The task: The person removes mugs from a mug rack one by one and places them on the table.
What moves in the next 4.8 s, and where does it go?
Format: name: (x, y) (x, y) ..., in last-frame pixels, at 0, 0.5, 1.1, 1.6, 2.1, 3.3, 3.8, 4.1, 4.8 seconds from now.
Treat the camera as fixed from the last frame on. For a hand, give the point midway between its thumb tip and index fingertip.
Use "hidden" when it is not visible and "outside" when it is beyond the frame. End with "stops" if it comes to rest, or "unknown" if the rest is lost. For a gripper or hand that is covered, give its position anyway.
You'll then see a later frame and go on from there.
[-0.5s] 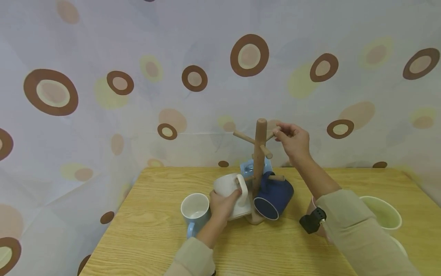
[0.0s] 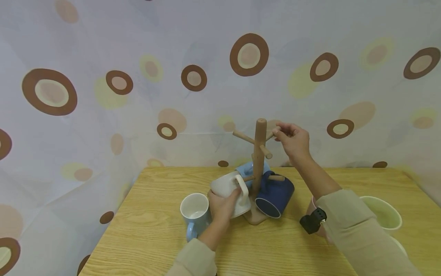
white ribbed mug: (231, 193) (229, 190) (228, 190) (227, 191) (226, 191) (233, 198) (234, 201) (235, 203) (236, 204)
left hand: (231, 185) (230, 180) (230, 180) (230, 181) (229, 184) (235, 194) (236, 197) (237, 199) (238, 201)
right hand: (277, 128) (277, 128) (277, 128) (278, 127) (278, 127) (277, 128) (285, 136) (282, 165) (254, 213)

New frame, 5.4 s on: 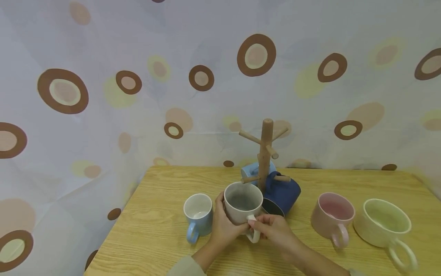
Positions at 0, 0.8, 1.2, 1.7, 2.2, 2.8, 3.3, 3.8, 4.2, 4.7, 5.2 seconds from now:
white ribbed mug: (243, 206) (248, 209) (242, 213) (239, 213) stops
left hand: (245, 202) (232, 181) (252, 175) stops
right hand: (253, 219) (255, 223) (247, 228) (242, 228) (241, 229) (241, 230) (239, 229) (241, 229) (268, 219) (290, 198) (295, 192)

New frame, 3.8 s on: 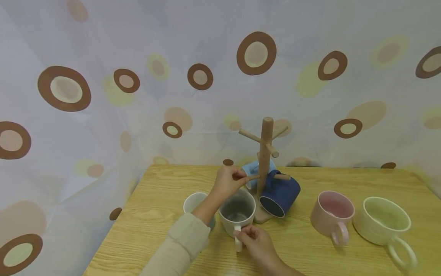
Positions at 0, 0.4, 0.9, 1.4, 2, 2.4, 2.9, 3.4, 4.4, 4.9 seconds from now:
navy blue mug: (280, 195) (280, 195) (280, 195) (280, 195) (280, 195) (280, 195) (280, 195) (284, 196) (291, 200) (291, 210)
right hand: (242, 229) (268, 218) (290, 198) (295, 191) (286, 190) (281, 191) (282, 190) (288, 191) (295, 195) (296, 204)

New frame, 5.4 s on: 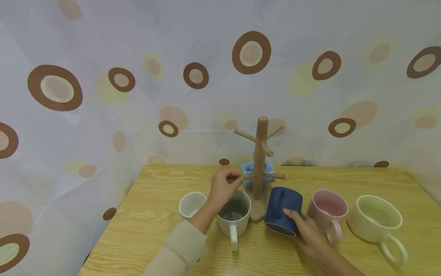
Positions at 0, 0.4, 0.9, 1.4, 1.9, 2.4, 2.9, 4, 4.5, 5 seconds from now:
left hand: (246, 176) (241, 175) (262, 189) (280, 203) (281, 208) (283, 212) (283, 220) (282, 223) stops
right hand: (290, 207) (287, 206) (286, 205) (285, 205) (286, 207) (286, 209) (287, 211) (284, 150) (272, 149) (271, 149)

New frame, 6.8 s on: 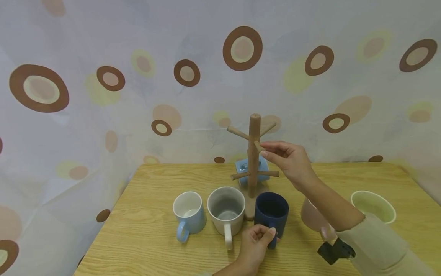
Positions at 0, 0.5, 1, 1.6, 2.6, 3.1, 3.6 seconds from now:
left hand: (277, 229) (278, 230) (279, 232) (280, 236) (280, 237) (273, 231) (258, 196)

